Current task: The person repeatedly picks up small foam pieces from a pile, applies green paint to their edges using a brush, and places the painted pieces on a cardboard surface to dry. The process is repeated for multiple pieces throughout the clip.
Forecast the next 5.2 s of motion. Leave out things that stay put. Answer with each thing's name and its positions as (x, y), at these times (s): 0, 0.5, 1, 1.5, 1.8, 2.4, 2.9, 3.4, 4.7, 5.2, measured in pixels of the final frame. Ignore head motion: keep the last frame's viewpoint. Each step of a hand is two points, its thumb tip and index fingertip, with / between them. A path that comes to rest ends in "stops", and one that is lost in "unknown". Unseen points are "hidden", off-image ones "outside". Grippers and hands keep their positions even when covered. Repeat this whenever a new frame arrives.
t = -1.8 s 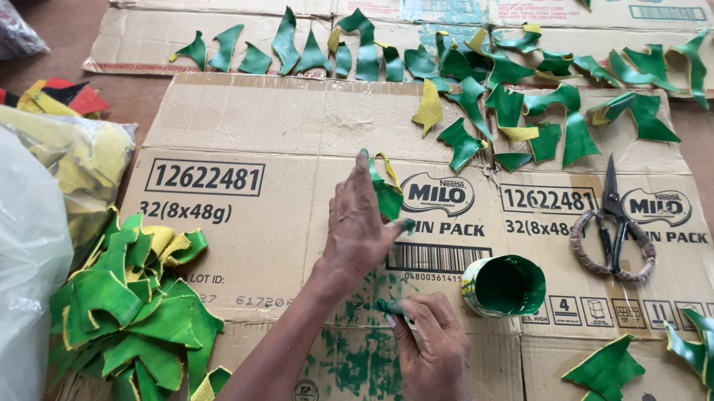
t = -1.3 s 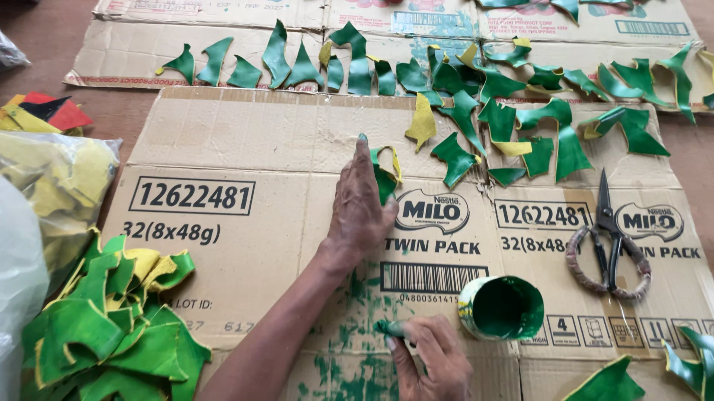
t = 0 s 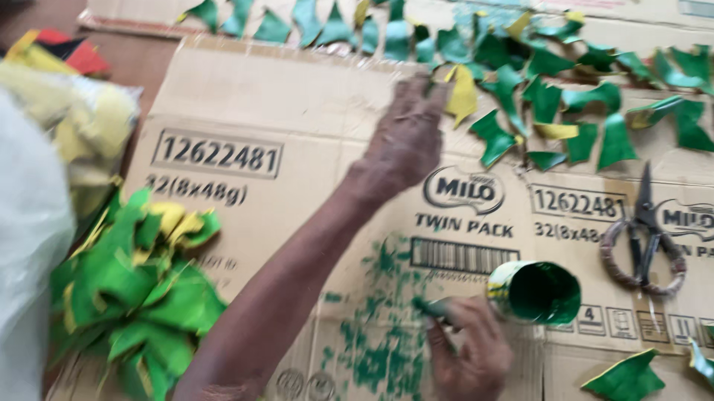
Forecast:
green foam piece with thin yellow strip: (437, 80) (420, 109) stops
small pointed green foam piece with yellow back: (226, 380) (226, 380) (239, 392) (263, 363) (379, 327) (452, 328) (427, 321) (395, 352) (389, 337) (391, 337)
small green-stained paint applicator: (426, 306) (398, 376) (322, 400) outside outside (534, 392) (543, 307) (547, 326) (401, 342) (424, 360)
left hand: (436, 127)/(445, 81) (285, 345)/(298, 305) outside/(210, 362) outside/(241, 372) (343, 376)/(356, 334) (414, 373)/(428, 338) (408, 364)/(419, 328) (382, 392)/(388, 353) (373, 392)/(358, 334) (374, 395)/(358, 338)
right hand: (430, 313)/(443, 305) (397, 380)/(405, 372) outside/(331, 395) outside outside (537, 400)/(543, 383) (548, 315)/(541, 308) (562, 336)/(564, 319) (407, 344)/(401, 333) (434, 370)/(433, 358)

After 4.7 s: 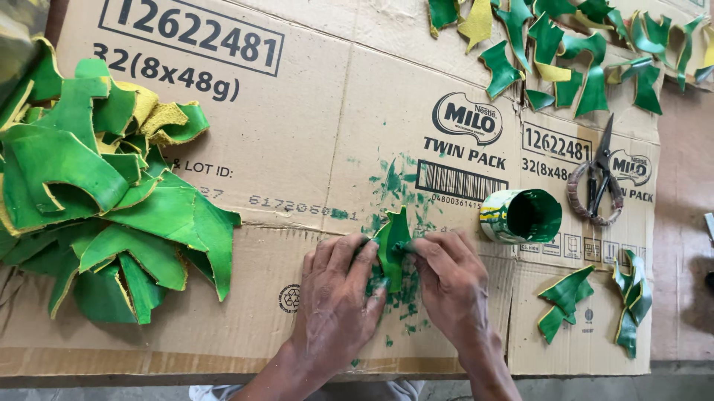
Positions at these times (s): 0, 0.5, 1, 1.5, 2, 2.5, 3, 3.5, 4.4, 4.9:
small pointed green foam piece with yellow back: (392, 245) (393, 245) (387, 254) (388, 239) (398, 244) (404, 260) (405, 264) (401, 262) stops
small green-stained paint applicator: (411, 247) (431, 262) (390, 218) (383, 245) (389, 259) (392, 277) (400, 301) (401, 301) (397, 257) (400, 230)
left hand: (381, 292)/(371, 240) (381, 294)/(370, 244) (380, 294)/(368, 244) (379, 294)/(367, 230) (355, 242)/(392, 211) (363, 258)/(399, 238) (367, 273)/(391, 230) (372, 272)/(384, 226) (371, 274)/(390, 226) (371, 279)/(378, 232)
right hand: (414, 249)/(413, 239) (437, 271)/(442, 260) (397, 225)/(398, 214) (397, 253)/(387, 239) (403, 267)/(398, 254) (408, 283)/(403, 272) (418, 312)/(410, 297) (414, 310)/(409, 296) (408, 265)/(407, 253) (410, 236)/(413, 222)

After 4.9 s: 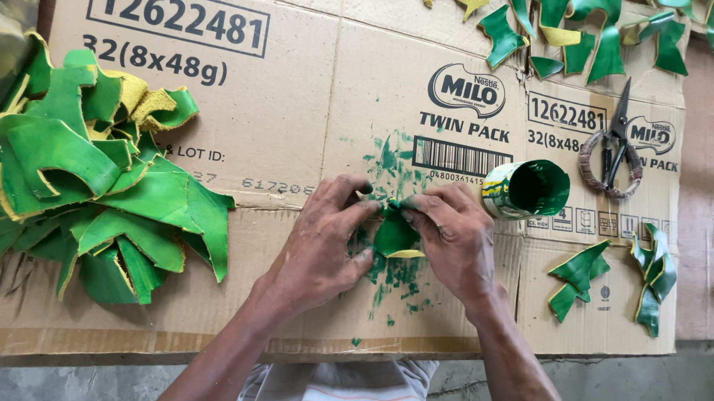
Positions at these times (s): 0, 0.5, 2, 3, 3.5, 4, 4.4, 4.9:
small pointed green foam piece with yellow back: (396, 235) (396, 237) (401, 222) (386, 73) outside outside outside outside
small green-stained paint applicator: (397, 206) (406, 270) (448, 258) (404, 202) (381, 207) (382, 206) (390, 192) (403, 236)
left hand: (369, 258)/(375, 209) (369, 256)/(380, 214) (391, 252)/(404, 178) (387, 100)/outside outside outside outside (280, 211)/(309, 160)
right hand: (408, 212)/(411, 197) (415, 278)/(410, 267) (454, 268)/(467, 255) (405, 210)/(416, 199) (381, 212)/(391, 201) (380, 210)/(389, 200) (396, 204)/(409, 189) (404, 243)/(413, 230)

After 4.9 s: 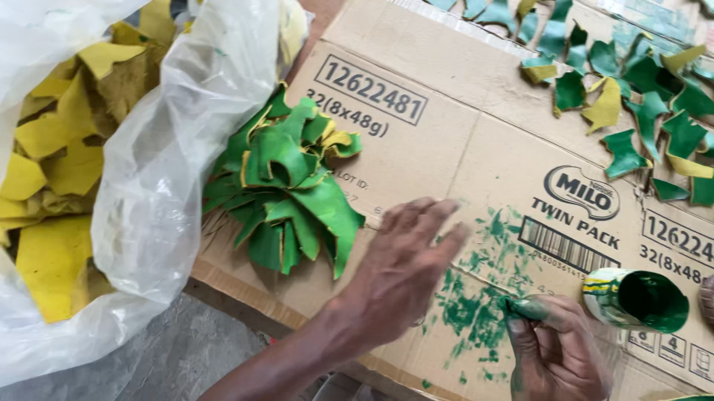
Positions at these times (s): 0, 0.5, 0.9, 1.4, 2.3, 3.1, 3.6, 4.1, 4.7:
U-shaped green foam piece: (329, 212) (335, 252) (366, 205) (485, 250) (509, 310) (520, 312) (521, 312) (513, 314) (504, 323)
small green-stained paint applicator: (515, 306) (439, 314) (514, 351) outside (577, 392) (707, 375) (661, 302) (658, 290) (700, 310)
left hand: (425, 250)/(460, 219) (327, 220)/(347, 178) (380, 233)/(373, 147) (518, 254)/(490, 202) (474, 316)/(477, 270) (530, 330)/(537, 258) (504, 264)/(530, 236) (498, 271)/(515, 246) (498, 289)/(511, 263)
right hand: (514, 313)/(526, 303) (443, 321)/(452, 313) (516, 354)/(529, 346) outside (578, 399)/(602, 393) outside (666, 309)/(679, 291) (653, 302)/(660, 290) (707, 329)/outside

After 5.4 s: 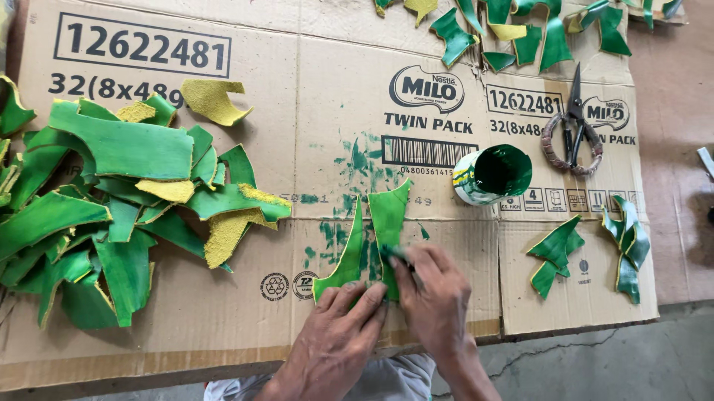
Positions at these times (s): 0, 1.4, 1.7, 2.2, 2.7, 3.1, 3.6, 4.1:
U-shaped green foam piece: (374, 245) (376, 249) (372, 254) (375, 256) (376, 258) (373, 254) (380, 258) (380, 262)
small green-stained paint applicator: (393, 253) (392, 245) (382, 197) (391, 177) (413, 167) (387, 227) (389, 301) (393, 289)
right hand: (398, 260)/(401, 252) (399, 245)/(398, 237) (390, 207)/(391, 198) (397, 185)/(396, 177) (415, 175)/(418, 169) (389, 234)/(387, 223) (404, 302)/(398, 289) (403, 287)/(395, 280)

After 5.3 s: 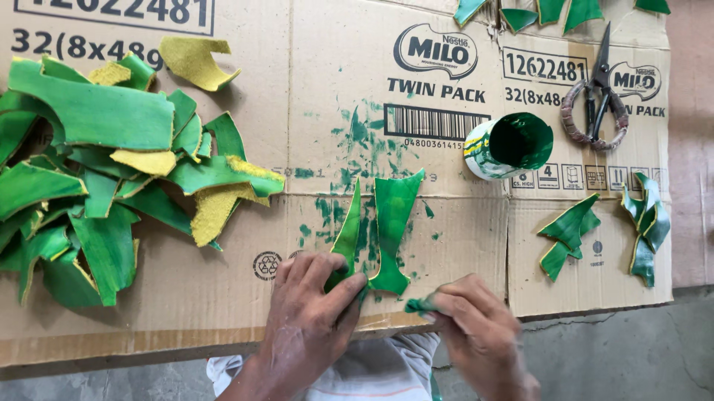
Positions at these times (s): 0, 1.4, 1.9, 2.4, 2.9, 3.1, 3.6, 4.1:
U-shaped green foam piece: (382, 236) (379, 233) (372, 215) (386, 209) (378, 224) (385, 218) (381, 197) (357, 211)
small green-stained paint applicator: (416, 305) (396, 144) (395, 223) (551, 176) (538, 145) (533, 135) (362, 244) (362, 127)
left hand: (356, 304)/(362, 277) (353, 301)/(353, 267) (343, 282)/(334, 236) (337, 281)/(340, 238) (330, 279)/(334, 248) (339, 282)/(335, 238) (328, 263)/(323, 224) (324, 265)/(318, 223)
right hand: (429, 310)/(432, 300) (404, 148)/(408, 142) (403, 231)/(409, 217) (566, 186)/(579, 168) (533, 142)/(525, 138) (547, 138)/(545, 129) (375, 253)/(372, 238) (368, 128)/(372, 124)

